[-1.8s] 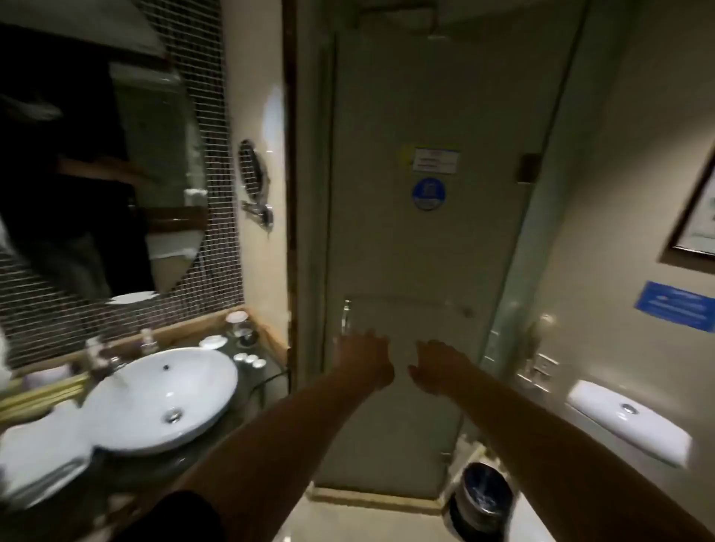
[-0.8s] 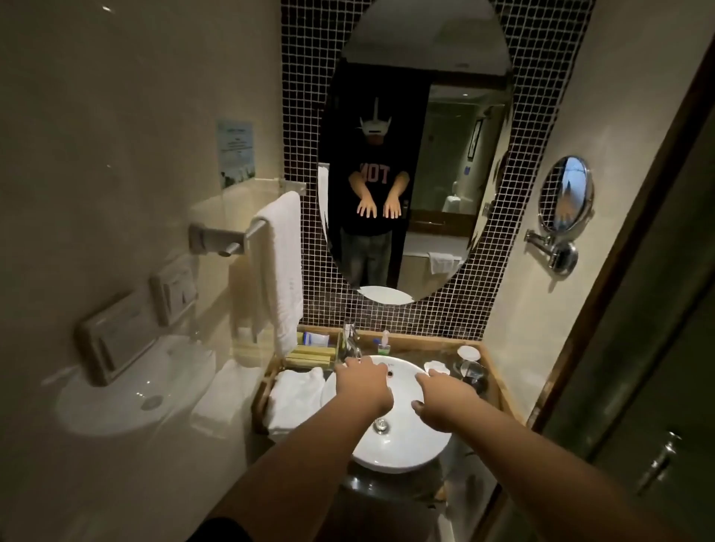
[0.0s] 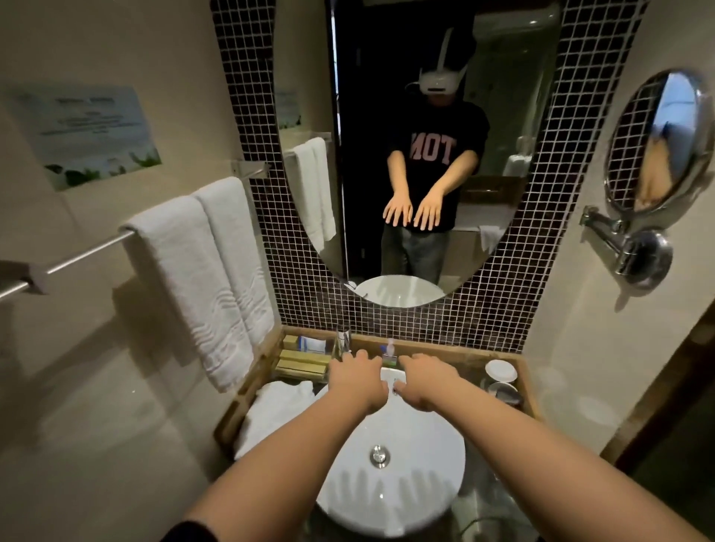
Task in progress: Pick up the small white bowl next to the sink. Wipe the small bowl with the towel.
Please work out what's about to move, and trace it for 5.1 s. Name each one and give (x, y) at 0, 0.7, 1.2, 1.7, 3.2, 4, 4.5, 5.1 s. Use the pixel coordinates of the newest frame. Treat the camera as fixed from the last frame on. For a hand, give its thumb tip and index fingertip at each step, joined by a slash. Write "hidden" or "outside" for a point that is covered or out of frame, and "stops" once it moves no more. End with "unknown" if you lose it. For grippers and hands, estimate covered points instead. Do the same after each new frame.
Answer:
small white shell-shaped bowl: (458, 387) (458, 387) (458, 387) (447, 392) (391, 380) (345, 409) (340, 404) (337, 386)
white hand towel: (271, 413) (271, 413) (271, 413) (271, 413) (271, 413) (268, 416) (276, 413) (306, 390)
left hand: (385, 381)/(376, 364) (387, 354)/(387, 343) (420, 374)/(421, 366) (440, 389)/(440, 378) (347, 410)/(346, 408) (313, 391)/(308, 380) (292, 387)/(282, 372) (318, 401)/(317, 380)
right hand: (394, 381)/(404, 352) (394, 352)/(402, 342) (437, 374)/(441, 367) (454, 392)/(447, 368) (395, 398)/(376, 370) (332, 419)/(346, 386) (322, 400)/(340, 379) (329, 369)/(327, 371)

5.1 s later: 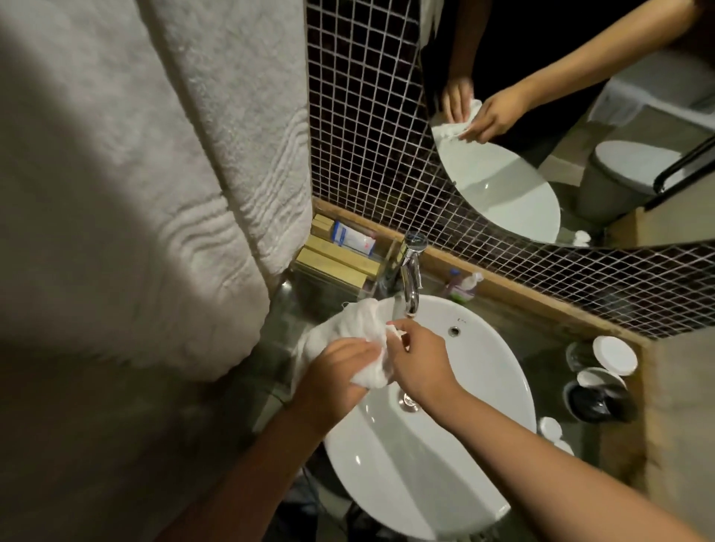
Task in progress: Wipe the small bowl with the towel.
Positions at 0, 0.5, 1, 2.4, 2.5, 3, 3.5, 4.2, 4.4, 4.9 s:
small white shell-shaped bowl: (392, 341) (398, 357) (396, 361) hidden hidden hidden (359, 347) (379, 365) (384, 370) (417, 367)
white hand towel: (346, 341) (357, 340) (360, 339) (349, 400) (342, 409) (316, 392) (293, 319) (311, 326) (303, 332) (293, 312)
left hand: (368, 378)/(372, 349) (369, 366)/(383, 338) (368, 378)/(378, 341) (372, 354)/(383, 347) (374, 354)/(381, 350) (338, 355)/(345, 345) (348, 336)/(339, 290) (319, 342)/(309, 307) (306, 349)/(291, 315) (411, 359)/(404, 373)
right hand: (393, 330)/(386, 327) (397, 338)/(393, 331) (391, 354)/(384, 347) (388, 377)/(368, 370) (388, 378)/(364, 371) (363, 365)/(351, 358) (367, 329)/(362, 318) (393, 353)/(393, 349) (396, 354)/(394, 347) (428, 348)/(417, 344)

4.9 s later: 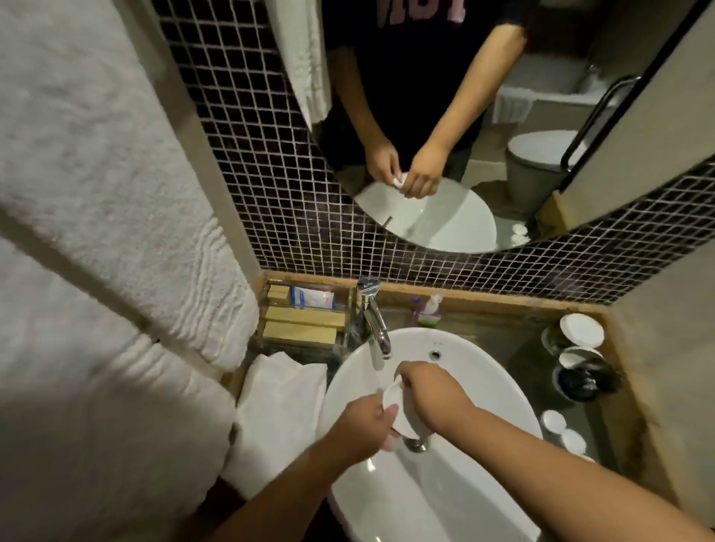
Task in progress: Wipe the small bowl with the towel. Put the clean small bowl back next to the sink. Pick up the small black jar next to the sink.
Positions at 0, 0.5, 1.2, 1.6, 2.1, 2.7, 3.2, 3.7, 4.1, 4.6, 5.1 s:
small white shell-shaped bowl: (404, 409) (479, 382) (529, 350) (516, 347) (513, 355) (506, 349) (509, 345) (509, 345) (509, 345) (509, 345) (522, 347)
small round white-topped jar: (553, 421) (553, 421) (553, 421) (553, 421) (553, 421) (553, 421) (553, 421) (553, 421) (553, 412) (553, 400) (538, 378)
left hand: (395, 404)/(394, 420) (471, 364)/(470, 372) (541, 366)/(544, 316) (525, 357)/(524, 300) (518, 360)/(516, 321) (513, 356)/(501, 327) (571, 420)/(573, 375) (573, 444)/(578, 420) (561, 432)/(566, 415) (554, 382)/(549, 362) (524, 349)/(522, 331)
right hand: (409, 386)/(398, 385) (484, 417)/(484, 344) (535, 370)/(535, 324) (530, 362)/(522, 323) (521, 347)/(514, 325) (519, 366)/(511, 326) (571, 430)/(580, 392) (576, 463)/(579, 434) (579, 450)/(568, 428) (563, 424)/(551, 378) (546, 397)/(528, 359)

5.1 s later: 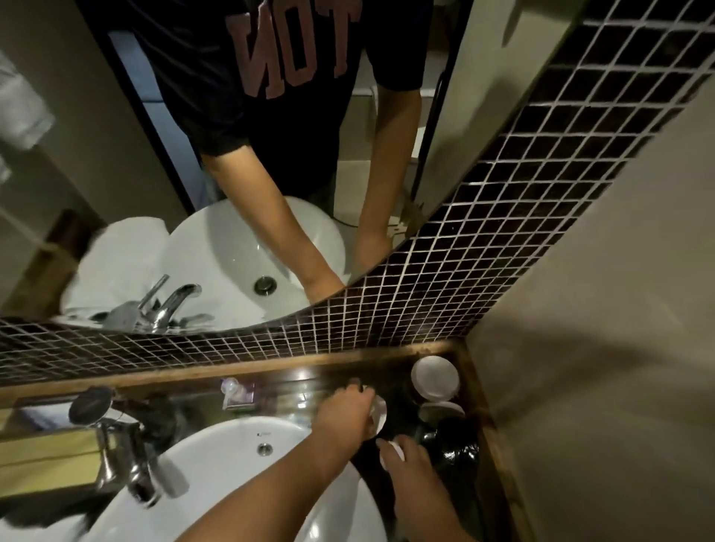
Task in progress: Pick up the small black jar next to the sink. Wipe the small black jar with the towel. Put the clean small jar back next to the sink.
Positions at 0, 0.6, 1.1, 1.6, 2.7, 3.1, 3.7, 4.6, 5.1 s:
small white shell-shaped bowl: (374, 411) (371, 411) (356, 412) stops
small round white-topped jar: (392, 453) (390, 464) (359, 420) (355, 414) (361, 417) (361, 417) (361, 417) hidden hidden
small round white-topped jar: hidden hidden hidden hidden outside (425, 534) (392, 477) (358, 412) (361, 410)
left hand: (369, 419)/(370, 390) (359, 431)/(364, 397) (337, 425)/(338, 401) (338, 426)/(337, 414) outside/(422, 518) (423, 531)/(407, 519) (356, 450)/(349, 447) (342, 424)/(342, 413) (355, 423)/(349, 411)
right hand: (397, 486)/(377, 432) (396, 505)/(375, 446) (388, 447)/(363, 405) (339, 438)/(338, 418) outside/(449, 541) outside/(421, 509) (380, 477)/(384, 445) (356, 414)/(358, 395) (372, 420)/(366, 401)

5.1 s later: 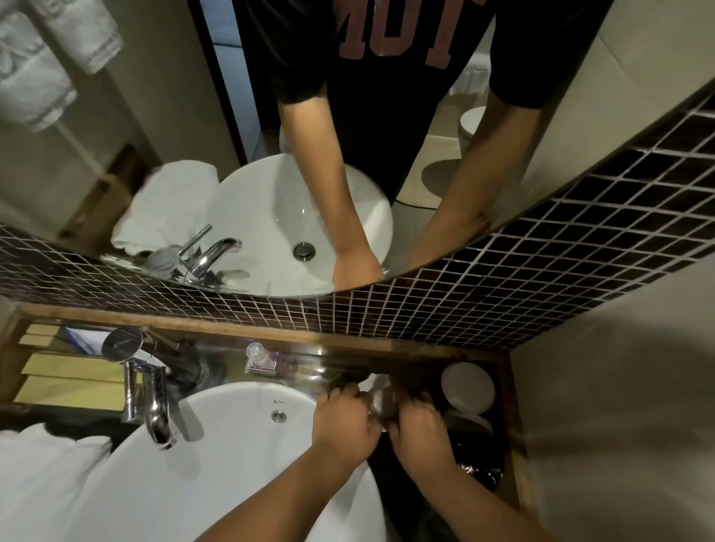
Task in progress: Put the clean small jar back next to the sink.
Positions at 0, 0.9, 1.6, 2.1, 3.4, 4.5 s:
small round white-topped jar: (382, 400) (375, 405) stops
left hand: (374, 413)/(369, 398) (368, 410)/(369, 392) (363, 412)/(366, 395) (357, 417)/(361, 390) (366, 423)/(365, 388) (359, 429)/(363, 373)
right hand: (392, 413)/(389, 392) (376, 422)/(382, 394) (376, 421)/(384, 394) (361, 440)/(384, 392) (365, 426)/(388, 390) (354, 418)/(382, 370)

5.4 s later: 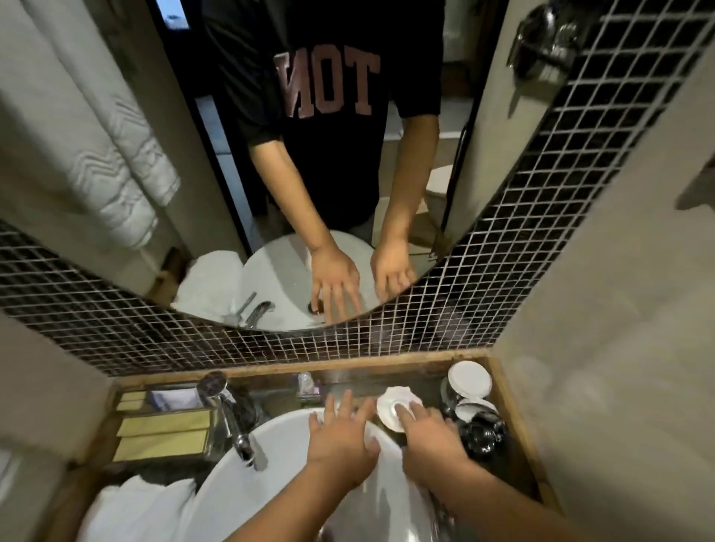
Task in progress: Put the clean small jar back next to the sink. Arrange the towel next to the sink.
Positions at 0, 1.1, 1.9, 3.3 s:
white hand towel: (136, 511) (151, 531) (160, 536) (157, 534)
left hand: (374, 433)/(368, 395) outside outside outside
right hand: (412, 450)/(398, 402) outside/(141, 541) outside outside/(123, 534)

